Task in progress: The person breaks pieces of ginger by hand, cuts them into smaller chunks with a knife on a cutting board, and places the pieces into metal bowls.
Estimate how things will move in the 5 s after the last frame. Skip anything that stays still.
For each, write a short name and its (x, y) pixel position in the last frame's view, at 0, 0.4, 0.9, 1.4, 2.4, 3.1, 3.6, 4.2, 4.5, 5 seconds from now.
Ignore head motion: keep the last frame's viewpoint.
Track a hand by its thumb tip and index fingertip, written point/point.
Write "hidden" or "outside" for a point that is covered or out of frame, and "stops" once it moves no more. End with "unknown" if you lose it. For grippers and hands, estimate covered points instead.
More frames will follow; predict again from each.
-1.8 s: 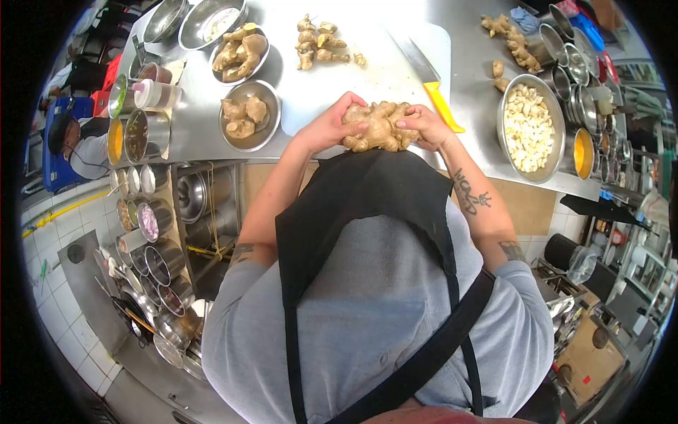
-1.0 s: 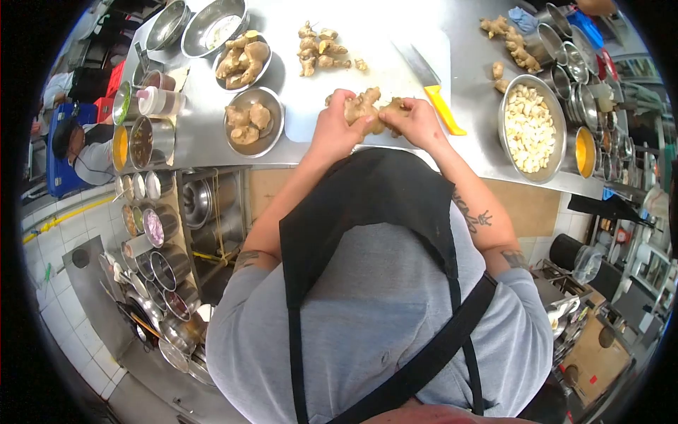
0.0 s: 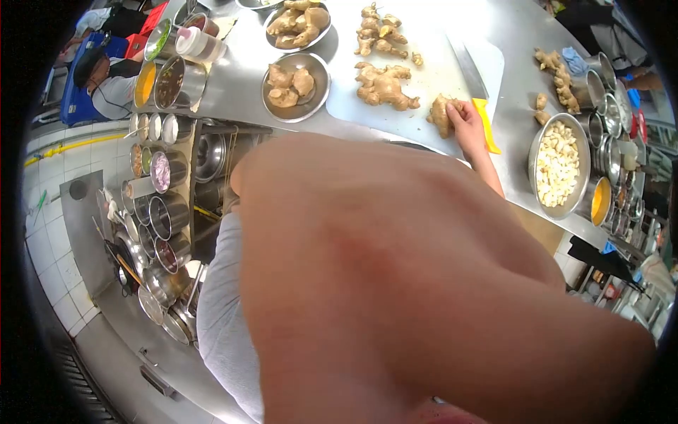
yellow-handled chef's knife: (477, 91) (477, 91) (477, 91) (477, 91) (477, 91) (477, 91) (477, 91) (474, 89) (486, 112) (469, 128)
large knobby ginger root: (383, 86) (383, 86) (383, 86) (383, 86) (383, 86) (383, 86) (385, 87) (421, 89) (431, 68) (441, 70)
broad ginger piece: (441, 114) (441, 115) (441, 114) (442, 113) (395, 53) (294, 80) stops
left hand: (487, 404)/(530, 386) (498, 380)/(536, 372) (505, 375)/(551, 374) (434, 121)/(431, 97) (398, 45)/(386, 44) (285, 64)/(280, 66) (372, 76)/(356, 52) (401, 93)/(395, 83) (412, 77)/(405, 68) (424, 81)/(413, 75)
right hand: (447, 106)/(446, 104) (448, 105)/(446, 104) (449, 107)/(451, 102) (453, 108)/(458, 103) (461, 107)/(462, 101) (455, 110)/(456, 113) (453, 113)/(457, 115) (472, 118)/(483, 114) (484, 137)/(489, 142) (492, 179)/(484, 137)

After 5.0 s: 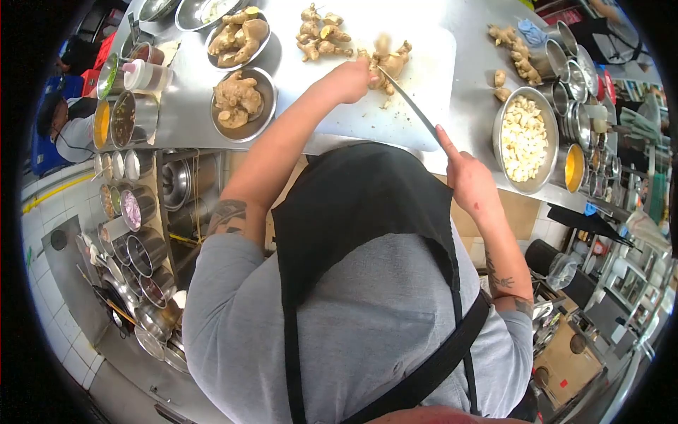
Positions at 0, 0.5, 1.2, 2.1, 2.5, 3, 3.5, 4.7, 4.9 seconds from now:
yellow-handled chef's knife: (424, 120) (429, 109) (407, 98) (412, 108) (427, 126) (453, 118) (436, 100) (444, 87) (444, 89)
large knobby ginger root: (388, 64) (397, 65) (407, 69) (407, 69) (403, 74) (407, 77) (403, 76) (381, 95) (381, 95)
small ginger chunk: hidden hidden (349, 74) (336, 50) (338, 62) stops
left hand: (372, 77)/(360, 73) (379, 76)/(370, 71) (351, 82)/(337, 77) (344, 73)/(345, 63) (388, 80)/(400, 60) (399, 95)/(395, 62) (402, 89)/(395, 62) (412, 68)/(418, 58) (348, 33)/(351, 18)
right hand: (455, 168)/(441, 127) (472, 166)/(447, 114) (440, 147)/(421, 103) (431, 144)/(427, 124) (463, 171)/(453, 140) (457, 155)/(460, 134) (447, 124)/(444, 119) (435, 104)/(437, 105) (436, 103)/(436, 103)

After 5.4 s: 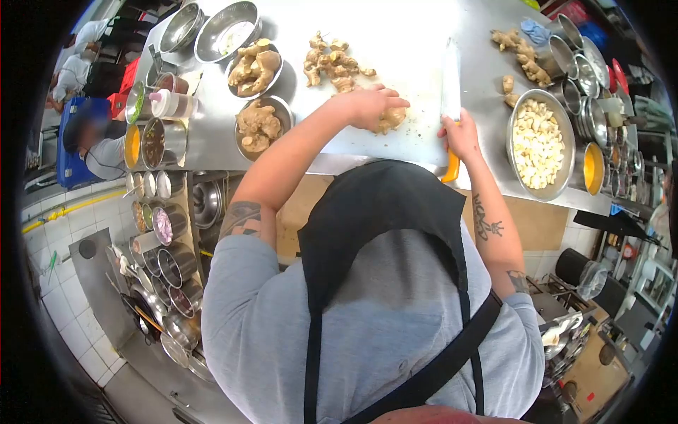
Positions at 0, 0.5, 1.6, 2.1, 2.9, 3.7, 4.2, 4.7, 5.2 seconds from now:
yellow-handled chef's knife: (451, 103) (440, 104) (422, 97) (424, 104) (416, 114) (411, 110) (457, 86) (471, 100) (447, 84)
large knobby ginger root: (391, 114) (404, 115) (399, 112) (389, 111) (403, 117) (401, 118) (410, 119) stops
small ginger knob: hidden hidden hidden hidden (438, 104) (438, 104) (438, 104) (470, 96) (461, 89)
left hand: (371, 118)/(402, 104) (406, 117)/(383, 104) (392, 113)/(399, 93) (389, 119)/(372, 108) (401, 124)/(388, 109) (401, 124)/(387, 113) (418, 126)/(418, 87) (431, 109)/(441, 95) (401, 92)/(406, 69)
right hand: (444, 117)/(446, 117) (441, 124)/(445, 121) (428, 116)/(434, 113) (433, 124)/(436, 122) (426, 136)/(430, 133) (414, 136)/(424, 134) (455, 105)/(466, 98) (466, 124)/(475, 117) (444, 125)/(451, 111)

